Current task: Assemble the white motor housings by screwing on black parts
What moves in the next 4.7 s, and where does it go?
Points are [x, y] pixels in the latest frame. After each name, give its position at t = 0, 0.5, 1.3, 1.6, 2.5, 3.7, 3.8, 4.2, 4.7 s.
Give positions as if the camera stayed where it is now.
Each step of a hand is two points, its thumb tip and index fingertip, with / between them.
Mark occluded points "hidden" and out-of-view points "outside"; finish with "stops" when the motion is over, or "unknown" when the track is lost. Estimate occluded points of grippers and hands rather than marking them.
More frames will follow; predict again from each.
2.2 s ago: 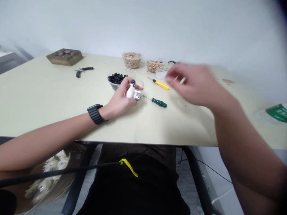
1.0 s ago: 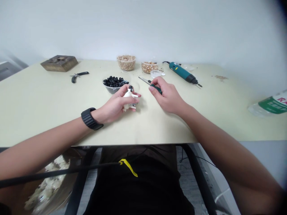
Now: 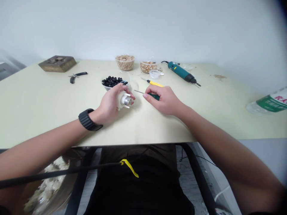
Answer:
white motor housing with black part: [126, 99] [126, 100] [126, 104] [125, 103] [126, 103] [128, 104] stops
green-handled screwdriver: [151, 96] [149, 95] [145, 100] [147, 99] [146, 98] [145, 100] stops
left hand: [128, 85]/[127, 90] [127, 86]/[130, 90] [128, 90]/[127, 93] [127, 91]/[128, 93] [129, 88]/[129, 93] [129, 89]/[130, 94] stops
right hand: [143, 96]/[147, 99] [142, 96]/[145, 100] [140, 100]/[137, 101] [141, 98]/[139, 100] [140, 98]/[138, 100] [140, 100]/[139, 101] stops

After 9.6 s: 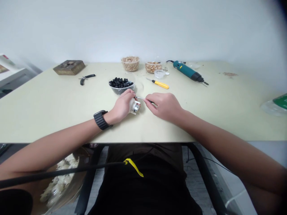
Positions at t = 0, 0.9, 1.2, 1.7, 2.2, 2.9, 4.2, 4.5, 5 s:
right hand: [145, 101]/[146, 104] [146, 100]/[146, 103] [146, 100]/[149, 103] [146, 100]/[150, 104] [146, 100]/[150, 104] [145, 100]/[152, 107] [145, 101]/[148, 106] [144, 100]/[151, 108] [141, 98]/[148, 108]

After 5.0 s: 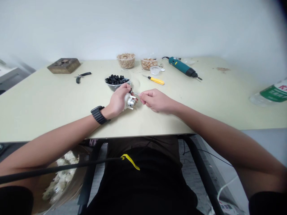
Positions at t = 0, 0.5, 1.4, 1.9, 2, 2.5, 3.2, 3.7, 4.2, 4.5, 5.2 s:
green-handled screwdriver: [145, 98] [145, 100] [147, 90] [148, 93] [148, 93] [148, 93] [149, 94] stops
left hand: [131, 88]/[129, 91] [131, 87]/[129, 90] [129, 84]/[129, 88] [128, 83]/[128, 87] [129, 83]/[128, 86] [130, 82]/[127, 87] [139, 92]/[131, 90] [138, 110]/[133, 92] [138, 109]/[134, 94] [138, 109]/[135, 93] [136, 109]/[134, 93]
right hand: [137, 94]/[144, 103] [138, 94]/[144, 101] [141, 92]/[143, 96] [141, 94]/[143, 98] [141, 94]/[142, 99] [141, 94]/[142, 101] [142, 94]/[143, 101] [141, 96]/[147, 100] [141, 97]/[151, 102] [142, 96]/[152, 102] [141, 96]/[148, 101]

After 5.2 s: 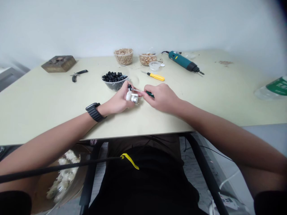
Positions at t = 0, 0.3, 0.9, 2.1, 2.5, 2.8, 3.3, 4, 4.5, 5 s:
green-handled screwdriver: [147, 93] [146, 92] [148, 92] [148, 93] [148, 93] [147, 95] [147, 91] [148, 87] [148, 89] [146, 91]
left hand: [135, 107]/[133, 90] [136, 107]/[133, 91] [137, 104]/[134, 90] [138, 105]/[134, 88] [135, 105]/[132, 88] [133, 105]/[132, 91] [132, 105]/[132, 88] [130, 102]/[129, 87] [130, 102]/[129, 87] [132, 103]/[129, 87]
right hand: [141, 93]/[148, 98] [141, 93]/[141, 97] [142, 92]/[143, 97] [142, 91]/[146, 98] [143, 92]/[146, 96] [142, 94]/[145, 97] [143, 93]/[144, 96] [145, 91]/[143, 91] [144, 92]/[143, 94] [144, 93]/[147, 95]

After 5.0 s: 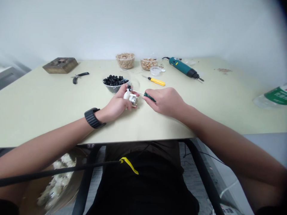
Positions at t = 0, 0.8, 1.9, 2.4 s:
left hand: [132, 107]/[130, 91] [134, 108]/[132, 92] [139, 109]/[134, 93] [135, 106]/[132, 89]

